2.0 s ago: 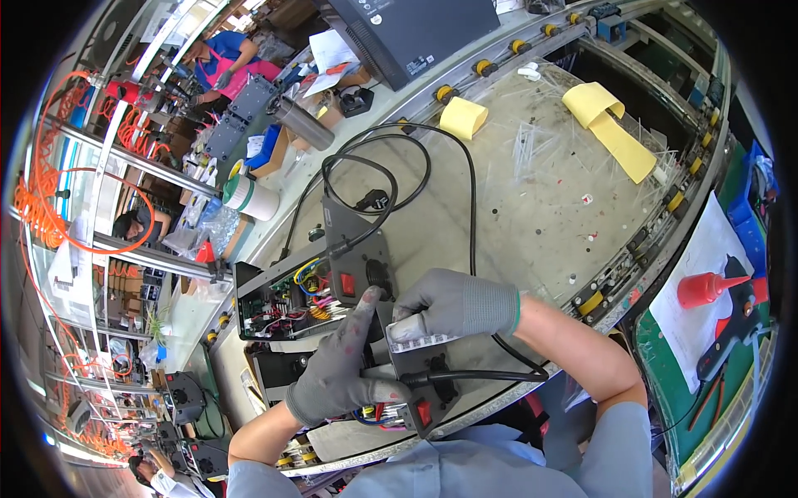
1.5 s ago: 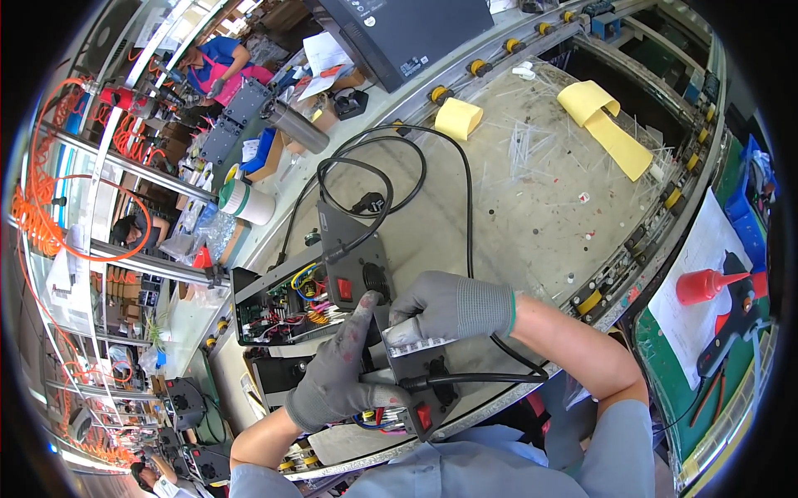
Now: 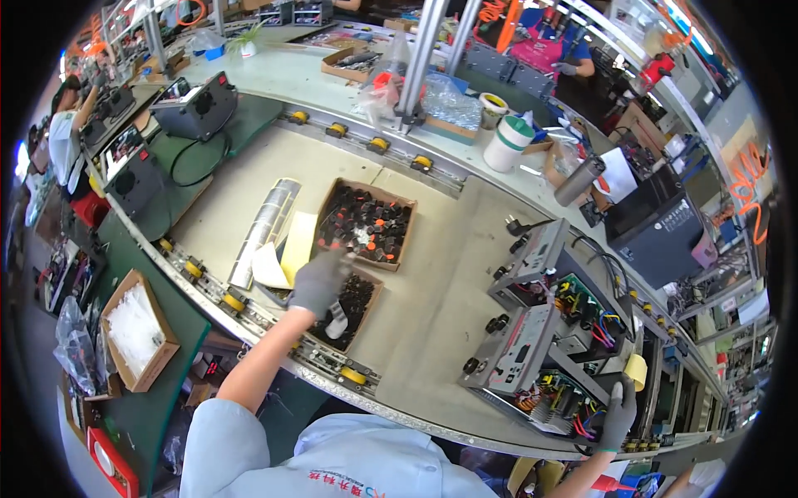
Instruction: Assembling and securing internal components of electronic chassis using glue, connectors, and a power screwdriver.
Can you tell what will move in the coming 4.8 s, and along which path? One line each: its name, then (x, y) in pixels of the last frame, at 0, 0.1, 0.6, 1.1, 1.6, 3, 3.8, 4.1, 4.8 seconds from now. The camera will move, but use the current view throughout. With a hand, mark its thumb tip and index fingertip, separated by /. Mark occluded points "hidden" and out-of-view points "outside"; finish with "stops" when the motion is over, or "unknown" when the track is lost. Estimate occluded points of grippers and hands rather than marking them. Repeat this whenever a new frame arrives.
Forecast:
open grey welder chassis: (564, 289) (564, 289) (564, 289) (588, 312) (554, 297) (572, 296) (568, 307) (570, 308) (569, 299)
black knob with orange cap: hidden hidden hidden hidden hidden (501, 282) (503, 269) (512, 275) (518, 274)
left hand: (350, 273)/(342, 255) (358, 307)/(345, 260) (400, 239)/(402, 227) (402, 228)/(410, 221) (431, 230)/(437, 223) (492, 280)/(504, 276) (507, 262)/(510, 272) (512, 274)/(518, 277) (518, 280)/(520, 283)
right hand: (620, 387)/(625, 378) (622, 390)/(624, 383) (624, 394)/(625, 391) (523, 268)/(524, 267) (487, 265)/(485, 257) (648, 328)/(647, 320) (633, 315)/(634, 308) stops

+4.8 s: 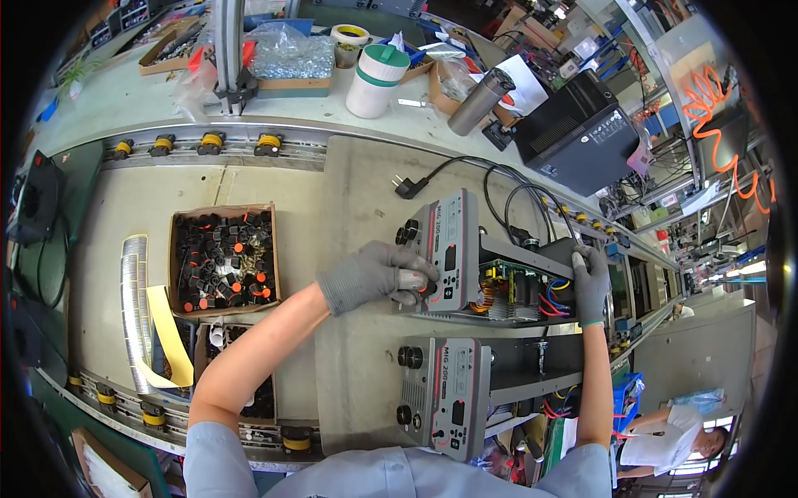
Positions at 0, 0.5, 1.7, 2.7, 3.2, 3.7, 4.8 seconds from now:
open grey welder chassis: (499, 266) (499, 268) (493, 273) (494, 278) (497, 273) (496, 272) (481, 290)
open grey welder chassis: (491, 390) (491, 390) (491, 390) (491, 390) (491, 390) (504, 387) (484, 405)
black knob with orange cap: (425, 288) (432, 288) (447, 293) (399, 335) stops
black knob with orange cap: hidden hidden hidden (413, 415) (430, 442) (441, 448) (397, 457)
left hand: (427, 282)/(431, 278) (416, 286)/(429, 280) (418, 289)/(420, 275) (392, 394)/(401, 363) (409, 414)/(422, 403) (427, 423)/(432, 412) (370, 438)/(375, 422)
right hand: (580, 256)/(579, 249) (574, 256)/(573, 248) (565, 252)/(566, 251) (582, 265)/(583, 259) (578, 290)/(576, 284) (579, 289)/(577, 284) (561, 312)/(554, 313)

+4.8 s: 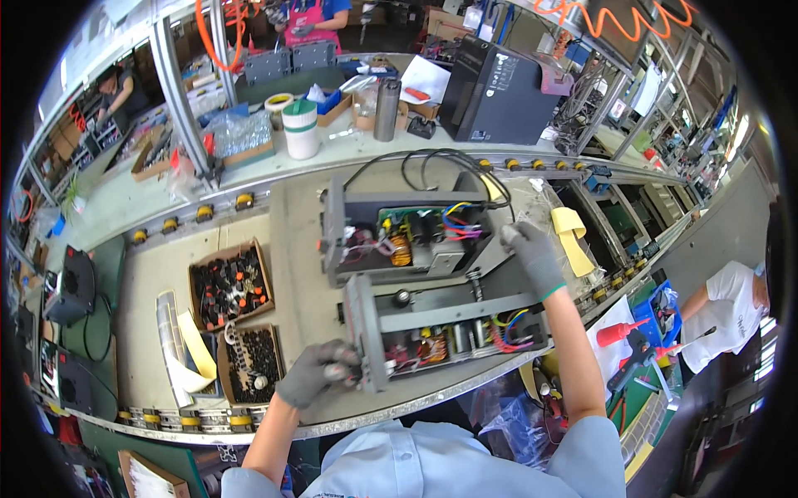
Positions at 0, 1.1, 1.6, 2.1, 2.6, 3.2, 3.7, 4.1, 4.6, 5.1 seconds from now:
open grey welder chassis: (409, 233) (373, 231) (373, 231) (373, 231) (373, 231) (373, 231) (370, 234) (364, 231) stops
open grey welder chassis: (443, 326) (406, 332) stops
red glue squeeze bottle: (615, 334) (635, 240) (544, 151) (447, 177) (442, 176) (432, 181) (337, 170) (304, 199) (300, 211) (310, 203)
black knob with orange cap: (353, 371) (306, 370) stops
left hand: (345, 374)/(353, 365) (390, 257)/(397, 241) (414, 265)/(425, 236) (419, 273)/(426, 241) (420, 276)/(427, 241) (419, 270)/(417, 239) (309, 274)/(293, 243) (311, 272)/(294, 243) (316, 275)/(296, 245) (314, 257)/(296, 231)
right hand: (505, 231)/(506, 238) (641, 258)/(637, 233) (560, 142)/(567, 119) (446, 189)/(457, 160) (439, 191)/(446, 161) (435, 191)/(441, 163) (365, 185)/(376, 143) (335, 213)/(325, 188) (327, 224)/(319, 201) (333, 220)/(328, 194)

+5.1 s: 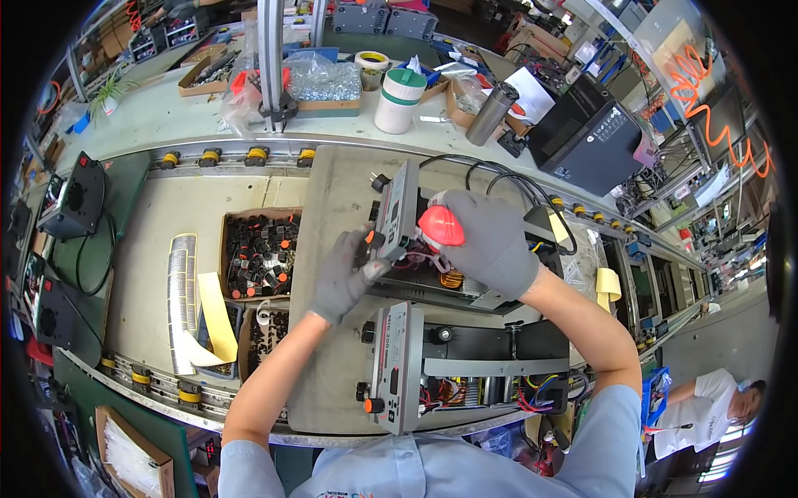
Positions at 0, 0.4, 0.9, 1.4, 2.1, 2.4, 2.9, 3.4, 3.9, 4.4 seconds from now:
open grey welder chassis: (451, 247) (460, 225) (460, 219) (461, 219) (460, 213) (461, 212) (456, 216) stops
red glue squeeze bottle: (440, 227) (521, 248) (460, 235) (452, 235) (444, 222) (447, 218) (477, 196) (484, 193) (491, 186) (528, 188)
left hand: (390, 266)/(369, 224) (398, 210)/(373, 195) (397, 212)/(368, 197) (395, 205)/(372, 194) (393, 197)/(372, 193) (392, 195)/(367, 187) (398, 183)/(379, 181) (399, 187)/(378, 186) (399, 188)/(377, 188) (395, 196)/(373, 190)
right hand: (435, 239)/(441, 208) (513, 256)/(535, 212) (452, 242)/(455, 211) (445, 241)/(446, 209) (439, 233)/(449, 193) (440, 230)/(455, 189) (469, 203)/(493, 171) (473, 204)/(500, 168) (480, 193)/(507, 160) (521, 198)/(554, 159)

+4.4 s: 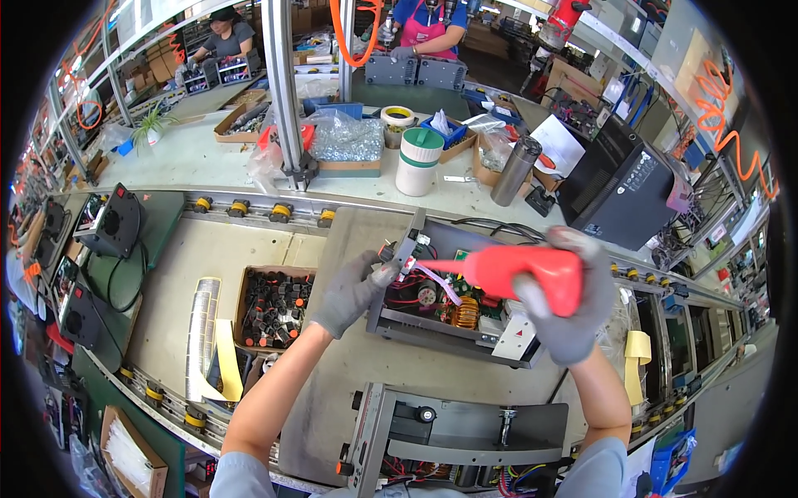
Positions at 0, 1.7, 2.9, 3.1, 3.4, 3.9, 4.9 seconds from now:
open grey welder chassis: (459, 293) (453, 331) (466, 337) stops
open grey welder chassis: (451, 444) (451, 444) (462, 449) (464, 449) (454, 450) (454, 450) (434, 443)
red glue squeeze bottle: (521, 274) (493, 346) (606, 359) (627, 488) outside outside outside
left hand: (397, 271)/(384, 259) (377, 362)/(368, 310) (402, 486)/(365, 432) (399, 474)/(363, 431) outside/(524, 486) (519, 489)/(530, 471) (443, 497)/(445, 481)
right hand: (515, 285)/(553, 239) (480, 354)/(512, 316) (634, 355)/(658, 313) outside/(675, 462) outside/(665, 492) outside/(622, 491) outside

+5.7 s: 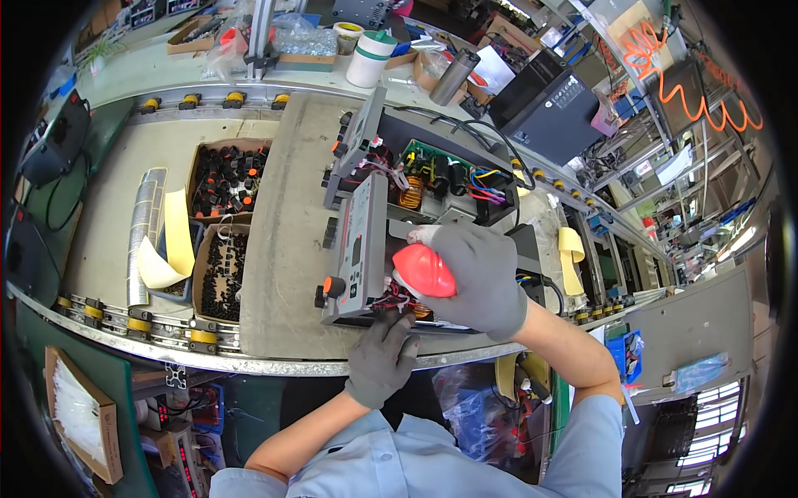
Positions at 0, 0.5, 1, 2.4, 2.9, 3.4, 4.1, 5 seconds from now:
open grey welder chassis: (418, 268) (431, 273) (434, 274) (426, 277) (427, 271) stops
red glue squeeze bottle: (424, 270) (555, 346) (427, 352) (407, 338) (481, 347) (474, 351) (456, 368) (437, 367)
left hand: (413, 344)/(408, 319) (380, 344)/(374, 323) (366, 336)/(362, 314) (312, 321)/(292, 292) (312, 319)/(295, 292) (315, 321)/(301, 293) stops
right hand: (414, 281)/(419, 238) (544, 372)/(611, 319) (418, 365)/(440, 353) (389, 343)/(429, 325) (503, 351)/(510, 325) (477, 368)/(514, 335) (431, 384)/(497, 361) (410, 379)/(469, 358)

